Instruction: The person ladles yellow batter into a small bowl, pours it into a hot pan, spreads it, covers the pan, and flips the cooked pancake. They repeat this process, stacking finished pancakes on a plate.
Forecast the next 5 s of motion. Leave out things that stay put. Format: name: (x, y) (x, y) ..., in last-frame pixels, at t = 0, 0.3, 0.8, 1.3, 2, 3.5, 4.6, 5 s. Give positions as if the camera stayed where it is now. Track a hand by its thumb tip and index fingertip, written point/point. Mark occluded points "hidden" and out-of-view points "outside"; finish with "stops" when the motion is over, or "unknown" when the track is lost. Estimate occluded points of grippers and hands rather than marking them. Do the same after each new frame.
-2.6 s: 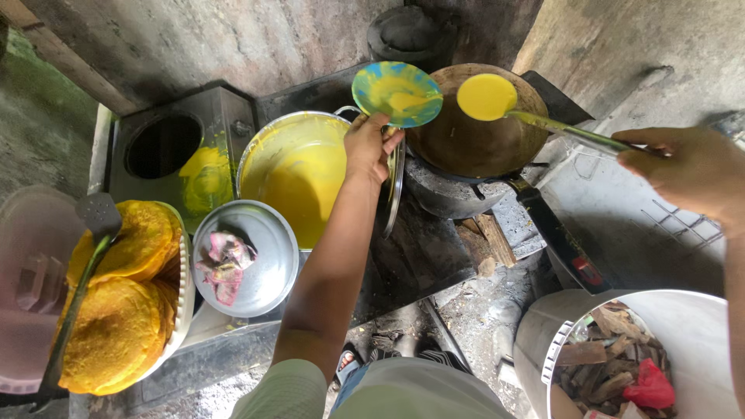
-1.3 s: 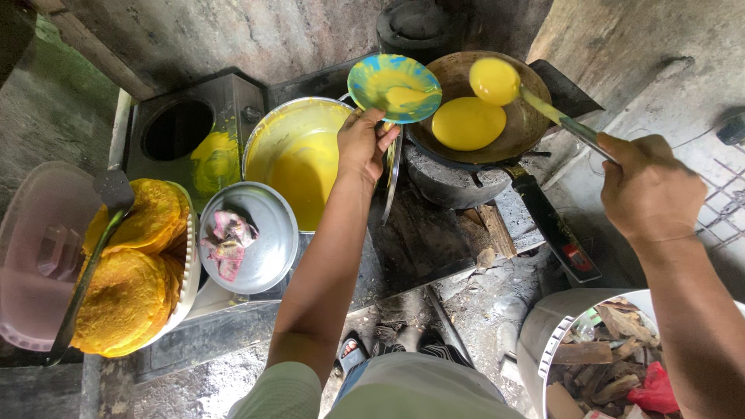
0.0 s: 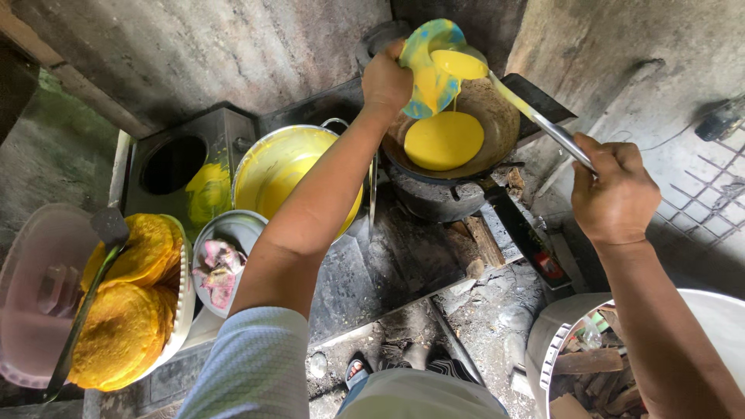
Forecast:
small blue-green bowl: (431, 68) (441, 54) (443, 47) (446, 46) (439, 45) (192, 183) (211, 202) (211, 202)
metal ladle: (518, 102) (517, 113) (520, 108) (522, 101) (518, 93) (492, 140) (493, 139) (507, 143)
left hand: (400, 67)/(407, 40) (404, 58)/(411, 25) (407, 51)/(417, 15) (410, 47)/(419, 12) (402, 45)/(407, 9) (189, 182)/(183, 186) (458, 232)/(460, 215) (553, 224)/(555, 234)
right hand: (582, 167)/(581, 146) (598, 157)/(591, 145) (608, 143)/(602, 137) (616, 157)/(608, 140) (591, 154)/(594, 139) (512, 202)/(515, 196) (534, 204)/(543, 185) (551, 199)/(559, 178)

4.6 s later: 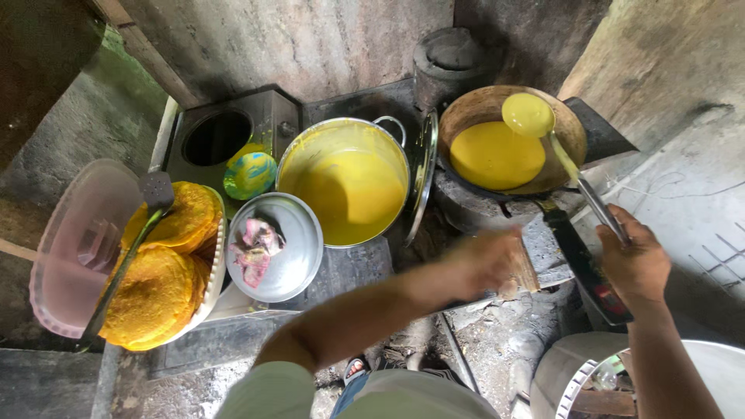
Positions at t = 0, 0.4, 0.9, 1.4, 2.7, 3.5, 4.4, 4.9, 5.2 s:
metal ladle: (563, 157) (580, 163) (591, 165) (605, 155) (599, 155) (601, 146) (596, 161) stops
frying pan with black handle: (512, 142) (515, 141) (525, 132) (528, 123) (524, 130) (524, 132) (524, 132) (517, 137) (520, 139)
left hand: (521, 247)/(521, 229) (617, 254)/(616, 264) (602, 257)/(588, 254) (573, 269)/(556, 262) (606, 229)/(605, 238) (609, 213)/(610, 222) (593, 235)/(591, 243) (596, 254)/(581, 249) (613, 249)/(602, 256)
right hand: (599, 230)/(611, 211) (619, 227)/(630, 208) (634, 225)/(644, 204) (640, 222)/(652, 201) (647, 215)/(655, 196) (646, 213)/(654, 191) (640, 227)/(648, 205) (633, 232)/(641, 209) (635, 235)/(642, 213)

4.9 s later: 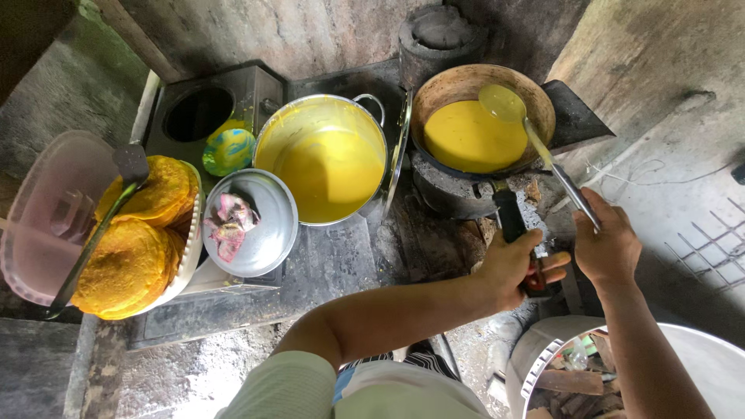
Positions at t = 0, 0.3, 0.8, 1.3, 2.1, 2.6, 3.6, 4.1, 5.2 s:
metal ladle: (541, 149) (547, 149) (554, 144) (456, 170) (313, 207) (321, 209) (317, 183) (321, 193) (312, 180)
round aluminium lid: (249, 222) (249, 222) (249, 222) (228, 222) (239, 224) (367, 110) (492, 132) (491, 130) (489, 116)
pink cloth rag: (231, 223) (231, 223) (231, 223) (215, 212) (230, 213) (341, 92) (490, 113) (498, 111) (485, 101)
left hand: (537, 233)/(527, 229) (554, 228)/(547, 236) (466, 215)/(481, 221) (225, 214)/(217, 204) (235, 225)/(221, 217) (338, 116)/(328, 87) (486, 104)/(492, 95) (489, 100)/(491, 99) (459, 103)/(458, 58)

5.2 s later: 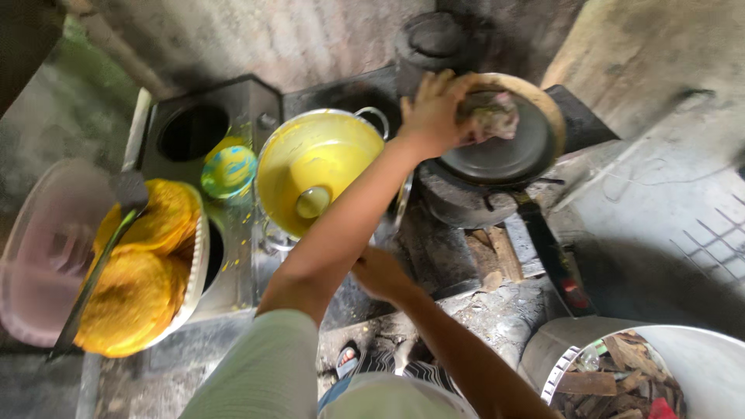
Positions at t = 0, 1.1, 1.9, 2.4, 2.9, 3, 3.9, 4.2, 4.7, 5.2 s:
metal ladle: (317, 207) (348, 165) (304, 177) (315, 200) (327, 207) (328, 209) (321, 220) (329, 223) stops
glass lid with steel rim: (402, 200) (402, 200) (402, 200) (402, 200) (402, 200) (402, 200) (402, 200) (402, 161) (400, 171) (381, 189)
left hand: (466, 123)/(463, 77) (264, 218)/(239, 207) (264, 221)/(244, 211) (269, 221)/(256, 220) (263, 207)/(256, 207) (261, 204)/(255, 205) (252, 205)/(229, 195) (259, 208)/(241, 196) stops
right hand: (347, 258)/(344, 249) (359, 150)/(366, 152) (332, 181)/(335, 174) (345, 212)/(348, 206) (352, 226)/(359, 220) (351, 227)/(359, 222) (336, 238)/(347, 234) (363, 213)/(379, 221) (411, 217)/(423, 215) (409, 247)/(418, 247)

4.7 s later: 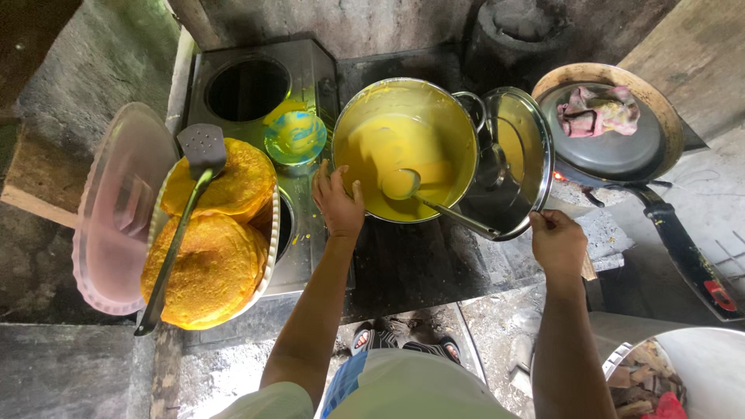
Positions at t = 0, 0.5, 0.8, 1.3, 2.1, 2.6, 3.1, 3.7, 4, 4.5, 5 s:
glass lid with steel rim: (508, 163) (512, 182) (509, 180) (511, 187) stops
pale firewood stick: (588, 268) (588, 268) (588, 268) (572, 254) (593, 258) (522, 303) (442, 245) (433, 240) stops
brown firewood stick: (557, 258) (557, 258) (557, 258) (557, 258) (557, 258) (557, 258) (557, 258) (554, 254) (559, 267) (455, 265) (456, 245)
left hand: (357, 185)/(344, 169) (355, 185)/(342, 170) (354, 184)/(342, 169) (357, 188)/(346, 171) (485, 210)/(466, 153) (491, 198)/(473, 142) (465, 188)/(444, 133) (455, 184)/(435, 131) (450, 182)/(424, 132) (445, 177)/(417, 128) (436, 173)/(408, 126)
right hand: (531, 215)/(538, 214) (532, 247)/(538, 247) (525, 250)/(538, 249) (557, 272)/(575, 265) (573, 275)/(578, 278) (516, 333)/(515, 325) (449, 267)/(450, 259) (543, 269)/(573, 261) (551, 284)/(560, 284) (458, 291)/(462, 281) (437, 273)/(434, 267)

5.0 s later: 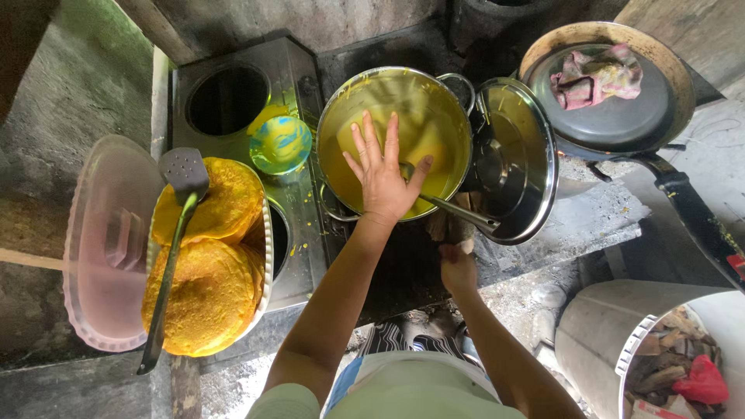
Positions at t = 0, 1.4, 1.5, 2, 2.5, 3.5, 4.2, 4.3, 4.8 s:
metal ladle: (440, 203) (440, 203) (440, 203) (440, 203) (428, 186) (410, 157) (449, 142) (450, 152) (408, 195)
left hand: (430, 159)/(392, 114) (353, 176)/(322, 149) (354, 176)/(324, 149) (377, 180)/(346, 146) (369, 181)/(340, 150) (364, 181)/(339, 154) (363, 181)/(346, 162) (363, 180)/(347, 163) (360, 179)/(341, 162)
right hand: (448, 257)/(443, 250) (513, 342)/(519, 355) (513, 335)/(513, 348) (493, 293)/(489, 291) (466, 200)/(472, 201) (445, 176)/(445, 177) (487, 124)/(486, 128) (489, 134)/(486, 139) (444, 195)/(443, 196)

